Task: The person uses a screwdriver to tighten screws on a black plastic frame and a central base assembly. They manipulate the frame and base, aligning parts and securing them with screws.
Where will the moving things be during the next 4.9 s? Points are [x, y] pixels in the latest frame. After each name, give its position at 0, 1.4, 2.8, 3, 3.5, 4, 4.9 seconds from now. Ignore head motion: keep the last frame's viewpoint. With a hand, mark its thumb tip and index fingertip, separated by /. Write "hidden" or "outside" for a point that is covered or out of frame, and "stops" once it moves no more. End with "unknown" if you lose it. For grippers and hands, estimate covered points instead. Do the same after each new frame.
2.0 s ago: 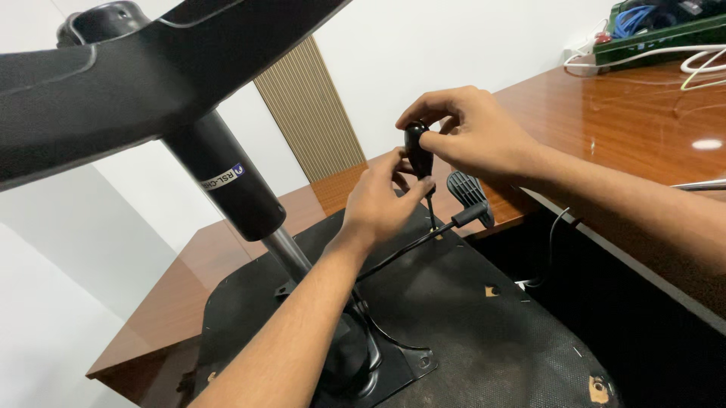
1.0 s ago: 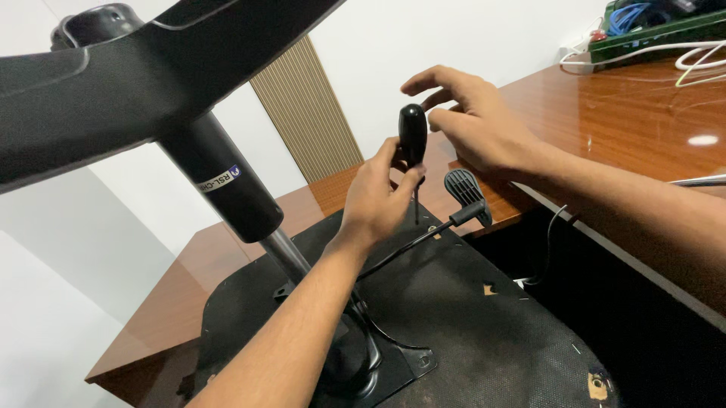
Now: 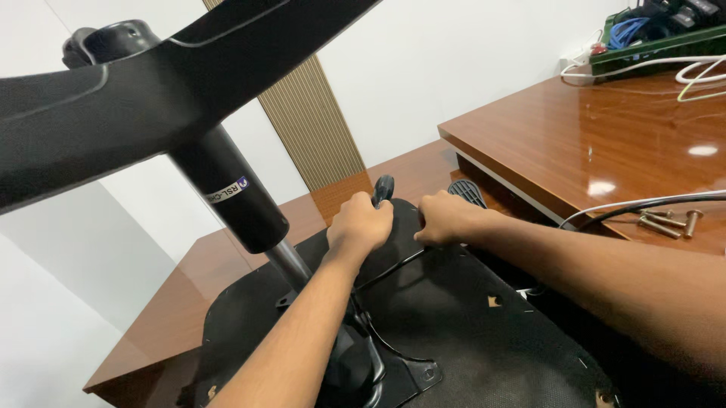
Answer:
right hand: [419, 239]/[437, 233] [427, 238]/[426, 223] [425, 235]/[431, 221] [427, 229]/[430, 219] [427, 243]/[430, 222] [431, 239]/[431, 222] [428, 237]/[424, 228]

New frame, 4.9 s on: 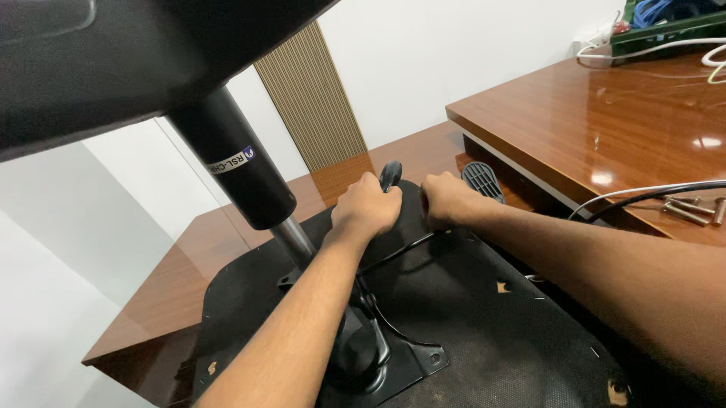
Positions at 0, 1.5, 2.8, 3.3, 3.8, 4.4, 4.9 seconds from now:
left hand: [392, 190]/[374, 190] [392, 200]/[375, 202] stops

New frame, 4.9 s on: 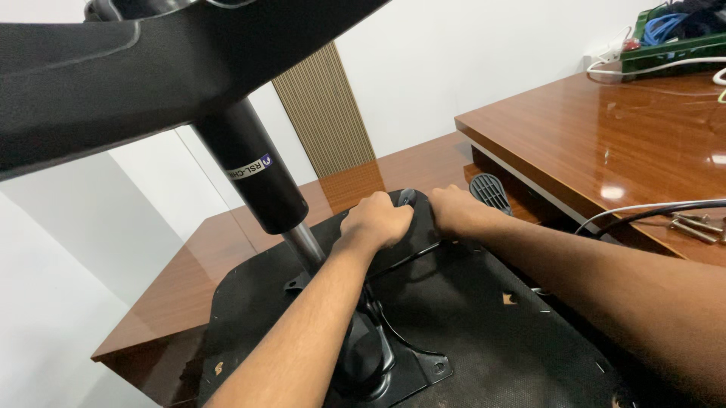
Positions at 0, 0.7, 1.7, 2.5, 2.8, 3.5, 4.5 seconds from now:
black-handled screwdriver: [406, 199] [408, 199] [402, 189] [443, 198] [471, 246] [660, 244] [638, 242]
metal screw: hidden hidden hidden [618, 179] [689, 197] outside hidden
left hand: [402, 211]/[386, 213] [405, 209]/[386, 210] [411, 201]/[382, 198] [458, 196]/[440, 205] [488, 200]/[489, 229] outside/[714, 261] [673, 268]/[654, 186]
right hand: [444, 229]/[441, 216] [443, 226]/[448, 215] [441, 184]/[443, 193] [633, 186]/[625, 175] [700, 208]/[689, 185] outside [664, 198]/[681, 195]

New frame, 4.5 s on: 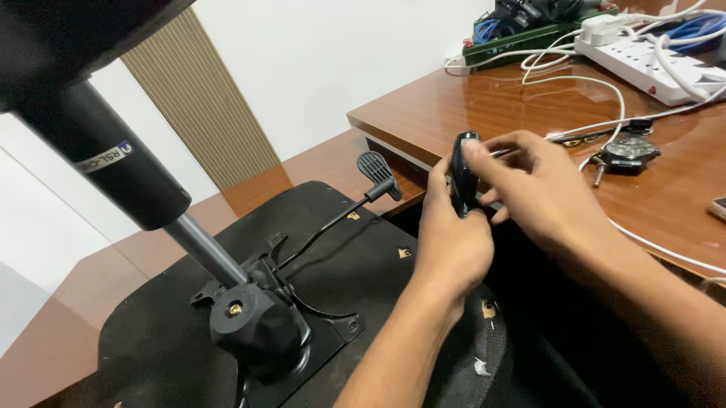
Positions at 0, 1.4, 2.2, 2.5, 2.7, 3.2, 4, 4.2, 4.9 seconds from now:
black-handled screwdriver: [463, 193] [408, 308] [427, 311] [419, 314] [394, 321] [372, 317] [356, 282] [387, 297] [396, 299]
chair base assembly with gas lift and mounting plate: [170, 215] [160, 228] [168, 205] [172, 199] [182, 192] [175, 190] [176, 188] [175, 190] [161, 184]
black chair seat: [323, 312] [323, 312] [323, 312] [306, 355] [308, 352] [278, 382] stops
left hand: [481, 204]/[462, 148] [282, 342]/[200, 326] outside outside outside [250, 378]/[198, 359] [242, 358]/[212, 329] [242, 343]/[214, 311] [270, 297]/[239, 290]
right hand: [469, 155]/[486, 154] [364, 257]/[376, 268] [374, 276]/[381, 268] [365, 271]/[373, 266] [333, 281]/[351, 267] [316, 297]/[338, 264] [314, 294]/[331, 280] [313, 294]/[333, 268] [318, 288]/[325, 276]

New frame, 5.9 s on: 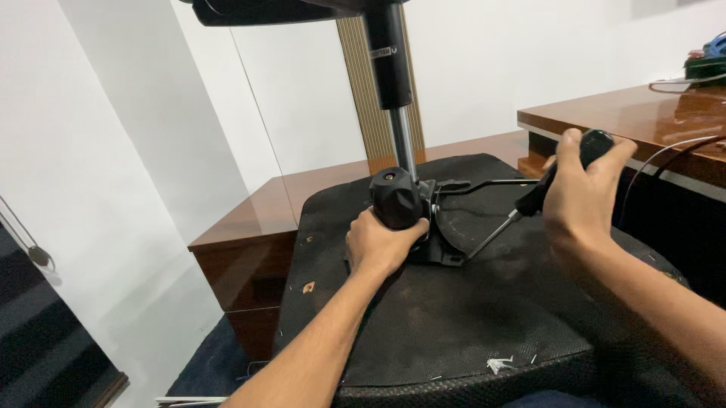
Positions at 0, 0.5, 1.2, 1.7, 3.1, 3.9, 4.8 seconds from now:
black-handled screwdriver: [535, 197] [539, 193] [504, 189] [478, 198] [486, 195] [480, 194] [474, 201]
left hand: [426, 225]/[395, 222] [420, 231]/[397, 221] [419, 252]/[385, 217] [417, 252]/[385, 205] stops
right hand: [568, 139]/[585, 144] [572, 173]/[619, 154] [529, 174]/[560, 137] [491, 182]/[520, 134] [501, 170]/[532, 141] [493, 173]/[523, 137] [487, 183]/[510, 144]

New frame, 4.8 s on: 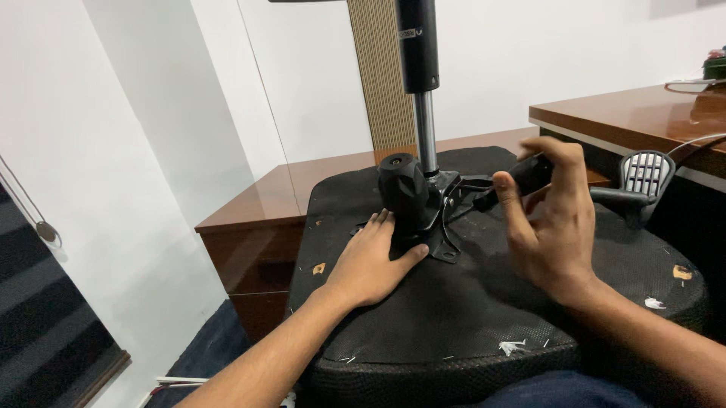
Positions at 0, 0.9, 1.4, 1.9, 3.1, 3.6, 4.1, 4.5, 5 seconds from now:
black-handled screwdriver: [492, 197] [494, 196] [490, 198] [466, 181] [315, 205] [323, 206] stops
left hand: [427, 248]/[394, 201] [427, 248]/[394, 203] [428, 249]/[394, 203] [407, 213]/[391, 221] [259, 183]/[260, 180] [278, 203]/[268, 179] [293, 196]/[289, 203] [286, 193]/[290, 195] [287, 194]/[286, 192]
right hand: [508, 179]/[533, 140] [512, 174]/[528, 144] [503, 179]/[526, 143] [453, 196]/[474, 148] [441, 211]/[449, 189] [436, 219]/[440, 199] [433, 226]/[435, 200] stops

